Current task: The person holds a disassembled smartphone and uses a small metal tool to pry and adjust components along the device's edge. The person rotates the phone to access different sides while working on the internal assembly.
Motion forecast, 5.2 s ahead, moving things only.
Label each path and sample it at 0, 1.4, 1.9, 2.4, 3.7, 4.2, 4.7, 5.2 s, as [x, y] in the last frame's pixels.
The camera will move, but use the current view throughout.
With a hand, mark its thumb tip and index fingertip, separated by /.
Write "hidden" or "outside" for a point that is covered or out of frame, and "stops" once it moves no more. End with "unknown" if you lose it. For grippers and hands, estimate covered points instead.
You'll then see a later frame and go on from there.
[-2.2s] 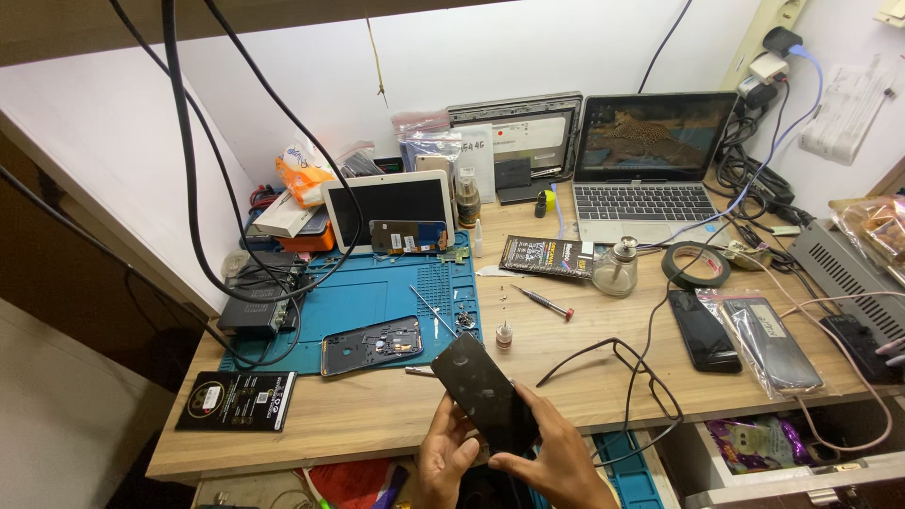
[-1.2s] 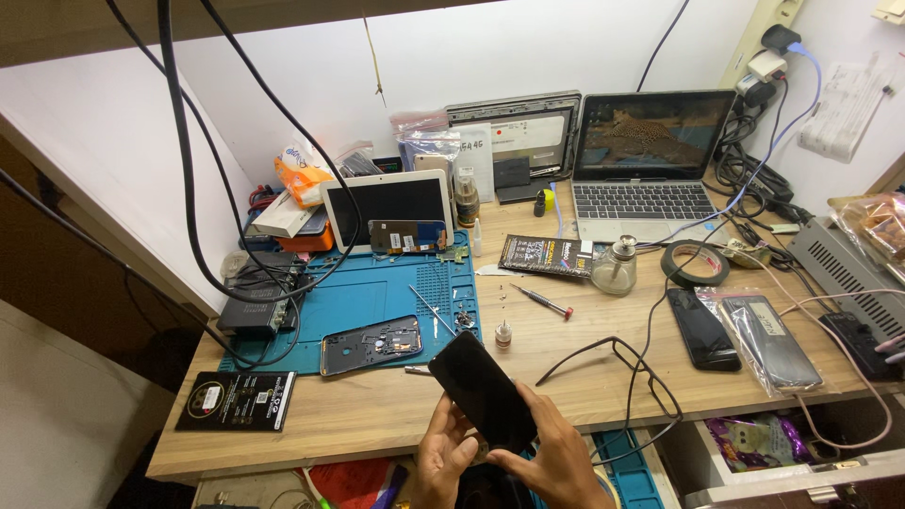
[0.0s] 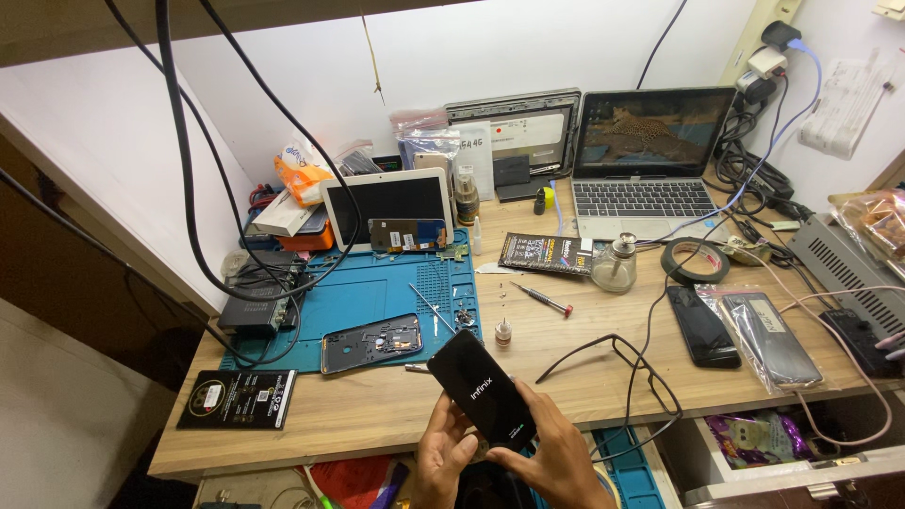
disassembled black smartphone: [481, 392] [462, 395] [433, 425] stops
left hand: [473, 436]/[459, 382] [465, 428]/[453, 382] [448, 432]/[430, 387] [470, 442]/[434, 392] [452, 438]/[420, 384] [455, 442]/[420, 385] stops
right hand: [487, 452]/[517, 378] [490, 428]/[495, 393] [478, 445]/[470, 420] [487, 435]/[482, 414] [503, 431]/[502, 410] [504, 433]/[498, 416] [505, 435]/[499, 422] [507, 437]/[503, 428]

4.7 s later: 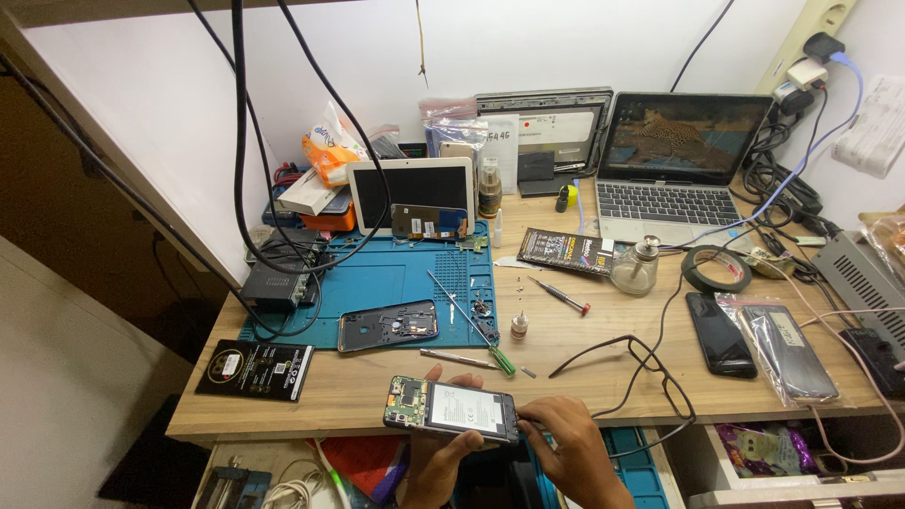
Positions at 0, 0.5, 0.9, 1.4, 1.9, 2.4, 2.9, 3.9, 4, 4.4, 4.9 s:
disassembled black smartphone: [450, 409] [451, 409] [451, 409] [444, 408] [433, 408] [438, 419] [457, 435] [469, 448] [471, 448] [470, 444] [465, 434]
black charging cable: [649, 361] [649, 359] [649, 360] [653, 360] [605, 345] [635, 350] stops
left hand: [477, 428]/[440, 370] [476, 431]/[444, 370] [477, 431]/[444, 371] [467, 428]/[439, 369] [446, 417]/[430, 371] [426, 434]/[445, 370] [450, 486]/[482, 410] [467, 489]/[503, 451] [470, 489]/[505, 450] [469, 487]/[504, 445] [467, 468]/[491, 412]
right hand: [520, 425]/[515, 412] [522, 427]/[519, 418] [523, 427]/[523, 424] [531, 415]/[528, 414] [562, 263]/[562, 250] [545, 287]/[549, 267] [455, 419]/[452, 420] [464, 429]/[470, 427] [465, 429]/[471, 429] [471, 421]/[474, 425] [474, 408]/[458, 395]

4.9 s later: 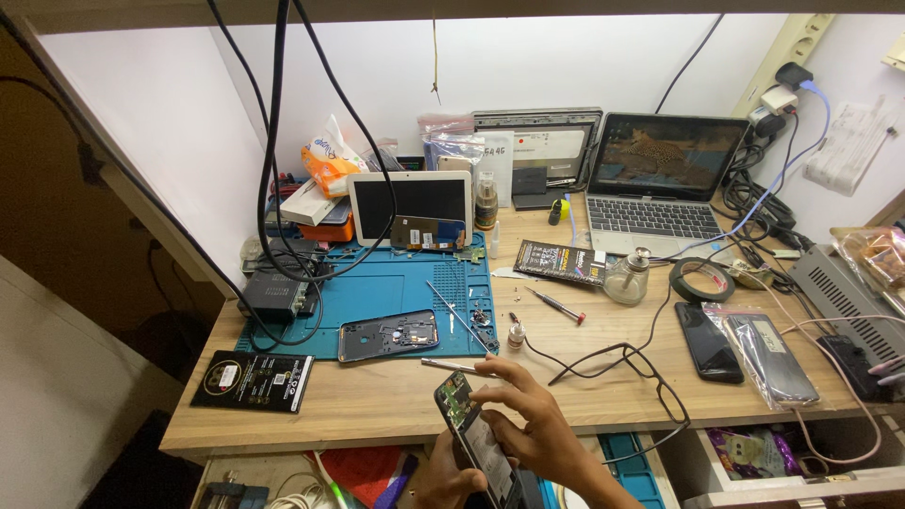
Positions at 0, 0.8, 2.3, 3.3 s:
disassembled black smartphone: [475, 438] [475, 438] [468, 406] [475, 402]
left hand: [479, 472]/[496, 418] [483, 466]/[493, 410] [428, 413]/[458, 394] [463, 416]/[453, 401]
right hand: [484, 412]/[469, 400] [477, 415]/[471, 408] [511, 425]/[503, 406] [510, 421]/[506, 396]

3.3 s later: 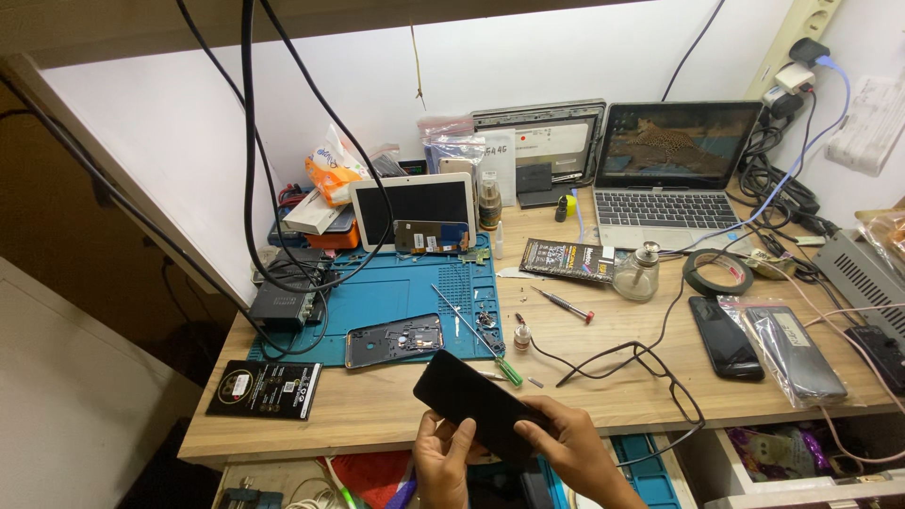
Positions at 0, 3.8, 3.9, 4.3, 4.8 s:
disassembled black smartphone: [481, 407] outside outside [499, 384] [403, 451]
right hand: [516, 426]/[511, 401] outside outside [543, 443]/[537, 422] outside/[435, 487]

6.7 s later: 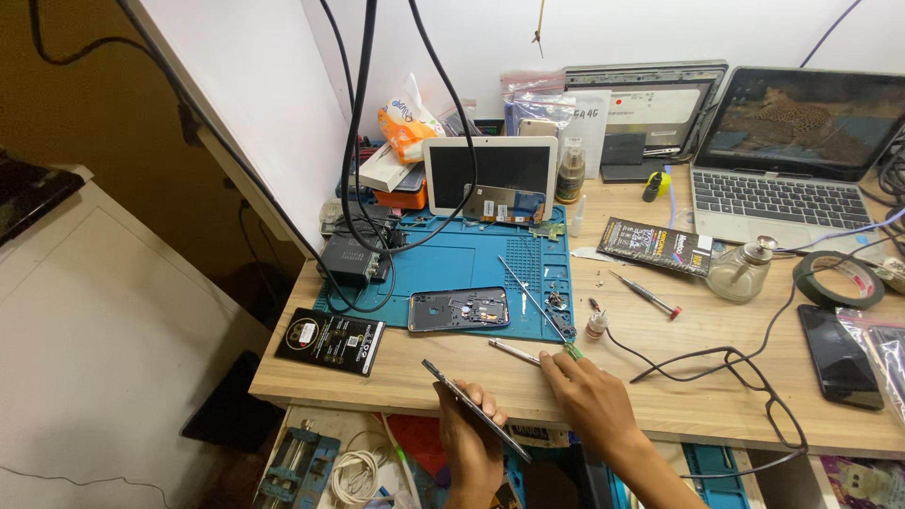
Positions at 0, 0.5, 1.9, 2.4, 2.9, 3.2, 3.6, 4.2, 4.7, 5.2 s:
disassembled black smartphone: [477, 410] [480, 404] [539, 429] [539, 428] [541, 428] [539, 428] [539, 428] [540, 428] [539, 428] [531, 430]
silver metal pry tool: [526, 356] [547, 355] [615, 438] [615, 439] [616, 438] [615, 437] [613, 439] [611, 442] [611, 441] [625, 445]
left hand: [435, 383]/[461, 391] [446, 377]/[467, 394] [530, 402]/[539, 405] [530, 402]/[539, 406] [530, 402]/[541, 406] [530, 401]/[543, 406] [529, 400]/[538, 406] [531, 399]/[541, 404] [530, 400]/[540, 405] [513, 398]/[544, 403]
right hand: [572, 382]/[546, 353] [578, 374]/[570, 361] [576, 424]/[570, 417] [574, 425]/[571, 417] [575, 424]/[570, 418] [574, 423]/[569, 418] [572, 422]/[570, 421] [572, 424]/[568, 419] [572, 423]/[569, 421] [586, 424]/[584, 413]

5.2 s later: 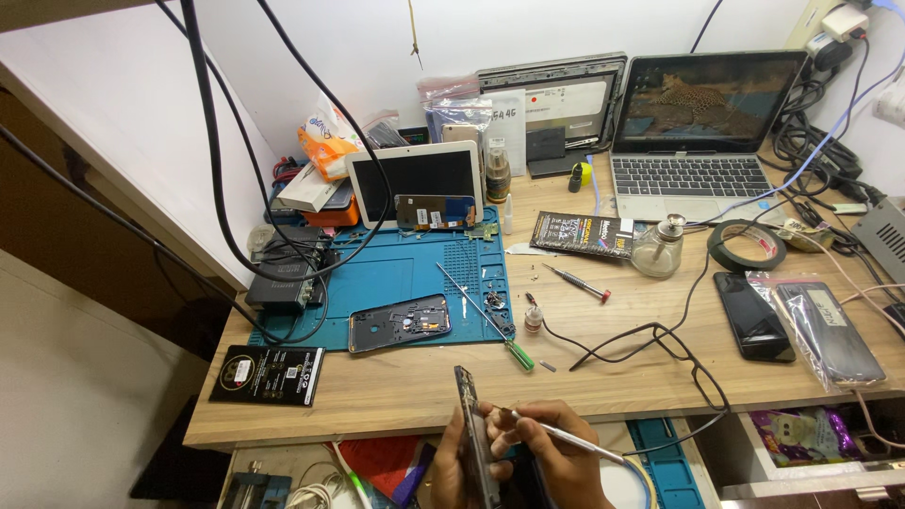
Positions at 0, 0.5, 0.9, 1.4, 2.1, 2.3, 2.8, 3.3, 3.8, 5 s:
disassembled black smartphone: [477, 438] [481, 444] [488, 448] [493, 448] [506, 448] [505, 452] [508, 456] [508, 455] [519, 445] [466, 424]
silver metal pry tool: [568, 437] [556, 407] [540, 410] [541, 408] [541, 403] [539, 405] [538, 407] [534, 407] [555, 392] [532, 408]
left hand: [457, 408]/[488, 408] [448, 412]/[516, 414] [461, 419]/[513, 427] [465, 419]/[515, 422] [488, 420]/[508, 430] [494, 427]/[505, 428] [498, 430]/[505, 435] [496, 435]/[510, 431] [485, 417]/[518, 410] [453, 408]/[460, 400]
right hand: [523, 425]/[520, 414] [511, 406]/[521, 366] [495, 420]/[499, 366] [497, 421]/[496, 372] [502, 416]/[502, 368] [500, 420]/[500, 368] [501, 422]/[500, 368] [498, 423]/[503, 367] [511, 409]/[524, 347] [490, 410]/[483, 400]

